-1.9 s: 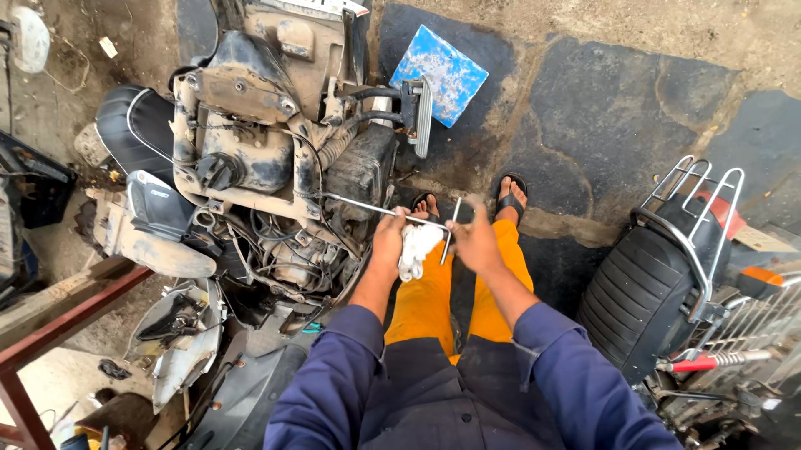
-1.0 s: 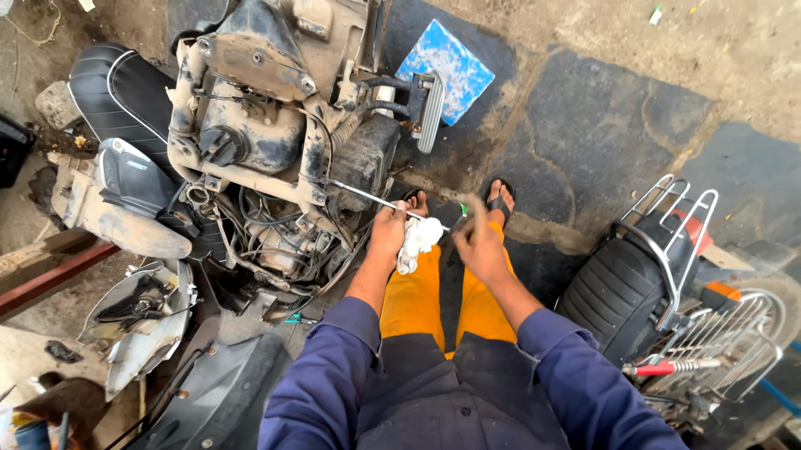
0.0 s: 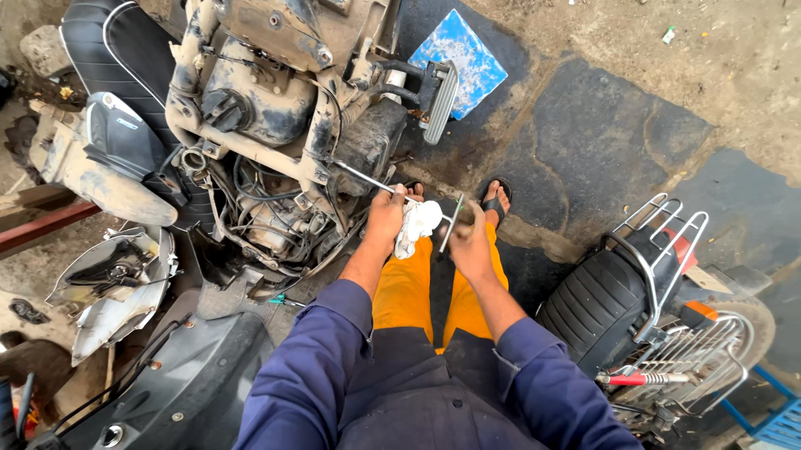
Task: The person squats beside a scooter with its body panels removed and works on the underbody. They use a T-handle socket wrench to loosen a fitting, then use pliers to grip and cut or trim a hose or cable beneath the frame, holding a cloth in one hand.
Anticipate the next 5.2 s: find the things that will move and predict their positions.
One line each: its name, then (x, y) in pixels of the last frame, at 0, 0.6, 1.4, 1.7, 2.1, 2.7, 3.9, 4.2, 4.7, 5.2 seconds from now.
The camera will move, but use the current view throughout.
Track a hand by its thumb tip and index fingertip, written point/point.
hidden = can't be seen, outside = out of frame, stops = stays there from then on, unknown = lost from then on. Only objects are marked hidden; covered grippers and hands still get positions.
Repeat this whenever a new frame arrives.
white cloth rag: (418, 225) (418, 220) (420, 215) (414, 218) (415, 215) (413, 214) (404, 216) (404, 210) stops
left hand: (402, 182)/(413, 189) (399, 179)/(413, 187) (399, 176)/(414, 184) (395, 180)/(409, 187) (396, 177)/(410, 186) (391, 176)/(403, 184) (382, 180)/(395, 188) (380, 175)/(394, 182) stops
right hand: (450, 233)/(466, 211) (465, 216)/(479, 195) (460, 230)/(483, 201) (476, 211)/(477, 218) (464, 233)/(492, 199) (458, 226)/(458, 217) (455, 227)/(447, 248) (447, 237)/(444, 242) (457, 218)/(451, 238) (452, 237)/(451, 236)

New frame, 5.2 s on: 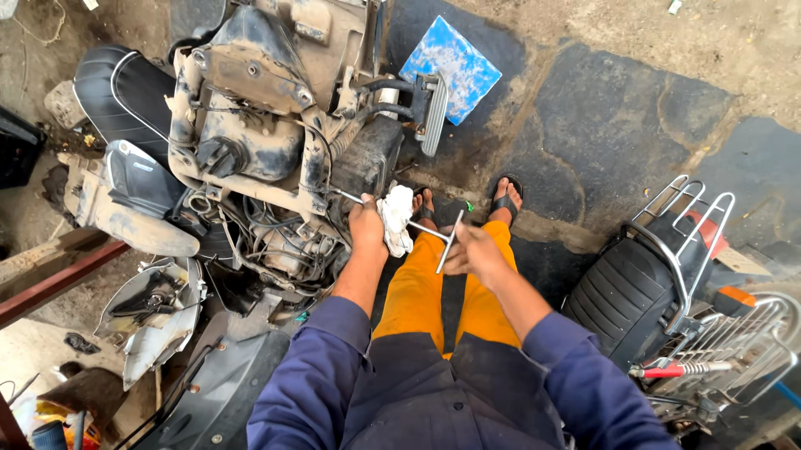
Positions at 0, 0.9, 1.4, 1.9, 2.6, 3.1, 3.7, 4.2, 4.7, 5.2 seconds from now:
T-handle socket wrench: (396, 215) (398, 207) (443, 140) (426, 107) (441, 94) (441, 106) (440, 97) (441, 105) (440, 104) (439, 111)
white cloth rag: (397, 217) (396, 219) (442, 155) (440, 116) (467, 93) (460, 94) (455, 89) (450, 89) (454, 91) (458, 100)
left hand: (366, 191)/(382, 194) (365, 184)/(371, 185) (411, 106)/(417, 115) (393, 81)/(406, 93) (426, 64)/(444, 79) (417, 67)/(435, 80) (413, 60)/(430, 72) (409, 62)/(427, 70) (415, 66)/(431, 70) (422, 74)/(442, 80)
right hand: (451, 245)/(451, 243) (439, 215)/(436, 228) (487, 166)/(484, 157) (481, 134)/(469, 116) (505, 108)/(528, 65) (511, 123)/(514, 154) (503, 128)/(523, 82) (507, 125)/(525, 95) (501, 122)/(492, 150) (499, 131)/(484, 141)

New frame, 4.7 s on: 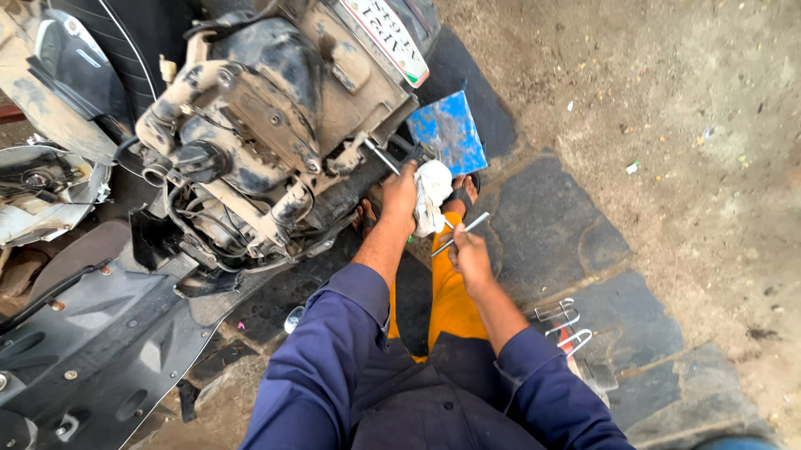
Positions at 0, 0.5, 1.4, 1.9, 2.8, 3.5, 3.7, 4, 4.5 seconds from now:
T-handle socket wrench: (417, 190) (414, 195) (412, 196) (415, 196) (417, 189) (412, 200) (478, 219) outside hidden
white cloth rag: (432, 194) (432, 201) (428, 201) (428, 196) (392, 263) (324, 317) (330, 291) (413, 277) (432, 196)
left hand: (411, 158)/(423, 163) (414, 166)/(427, 177) (407, 163)/(420, 170) (405, 161)/(419, 165) (385, 227)/(382, 221) (318, 300)/(317, 295) (319, 247)/(317, 242) (410, 233)/(405, 231) (428, 158)/(420, 164)
right hand: (457, 226)/(440, 241) (452, 232)/(437, 231) (455, 241)/(451, 244) (461, 238)/(448, 250) (444, 215)/(435, 219) (450, 215)/(435, 235) (513, 213)/(500, 232) outside/(762, 136) outside

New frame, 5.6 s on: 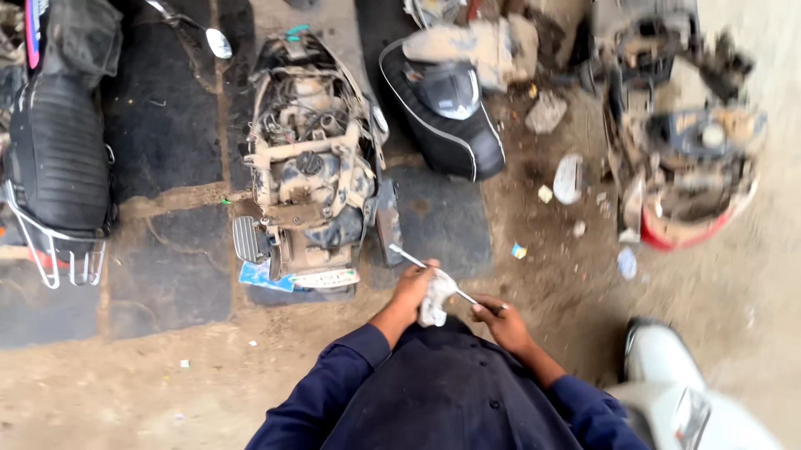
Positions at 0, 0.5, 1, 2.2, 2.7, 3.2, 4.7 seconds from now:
T-handle socket wrench: (444, 280) (421, 249) (418, 236) (421, 247) stops
white cloth rag: (437, 297) (403, 248) (408, 246) (428, 244) (421, 245) (415, 243) (410, 240)
left hand: (439, 264)/(442, 262) (389, 218)/(395, 219) (386, 225)/(393, 228) (405, 230)/(413, 234) (398, 230)/(405, 233) (393, 228)/(399, 232) (388, 224)/(395, 227)
right hand: (477, 304)/(470, 298) (453, 267)/(449, 262) (466, 250)/(459, 240) (469, 266)/(476, 252) (481, 249)/(482, 249) (467, 249)/(466, 260) (469, 249)/(469, 268)

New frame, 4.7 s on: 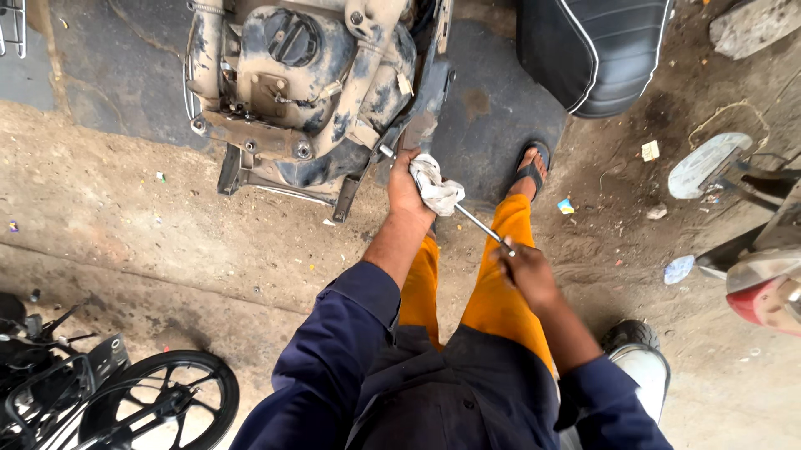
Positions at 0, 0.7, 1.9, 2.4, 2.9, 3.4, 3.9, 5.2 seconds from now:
T-handle socket wrench: (451, 201) (442, 200) (446, 199) (443, 198) (445, 189) (457, 195) (457, 206) (528, 50)
white cloth rag: (436, 185) (432, 185) (433, 184) (436, 182) (249, 129) (255, 103) (261, 122) (256, 122)
left hand: (414, 148)/(423, 156) (411, 148)/(417, 159) (404, 150)/(416, 153) (411, 148)/(417, 157) (249, 118)/(244, 104) (258, 87)/(253, 87) (262, 100)/(262, 108) (255, 113)/(253, 113)
right hand: (510, 239)/(497, 254) (498, 239)/(488, 257) (508, 240)/(519, 242) (484, 249)/(493, 225) (495, 210)/(488, 215) (504, 208)/(492, 226) (504, 221)/(496, 236) (575, 62)/(569, 60)

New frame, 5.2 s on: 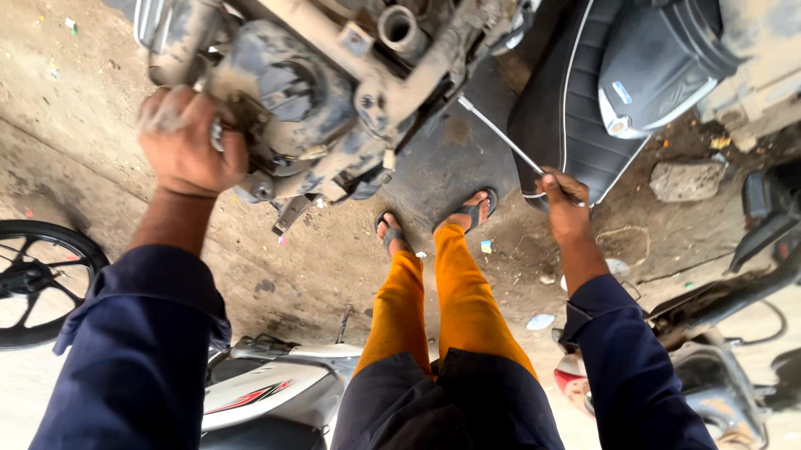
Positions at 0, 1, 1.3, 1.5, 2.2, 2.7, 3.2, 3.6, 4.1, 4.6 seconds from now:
T-handle socket wrench: (511, 144) (512, 157) (512, 149) (508, 140) (499, 150) stops
white cloth rag: (218, 132) (243, 135) (241, 137) (224, 125) (503, 174) (496, 177) (502, 173) (497, 175) (474, 147) (456, 142)
left hand: (220, 123)/(218, 121) (253, 130)/(238, 110) (252, 128)/(237, 105) (233, 116)/(224, 105) (493, 117)/(500, 119) (486, 116)/(496, 126) (483, 116)/(490, 118) (480, 116)/(484, 118) (462, 106)/(443, 101) (435, 103)/(446, 91)
right hand: (539, 179)/(536, 171) (540, 191)/(536, 187) (540, 183)/(536, 179) (542, 178)/(538, 172) (550, 176)/(528, 184) (590, 199)/(572, 225) (557, 208)/(554, 201) (544, 201)/(545, 191) (551, 189)/(539, 206) (545, 198)/(542, 189)

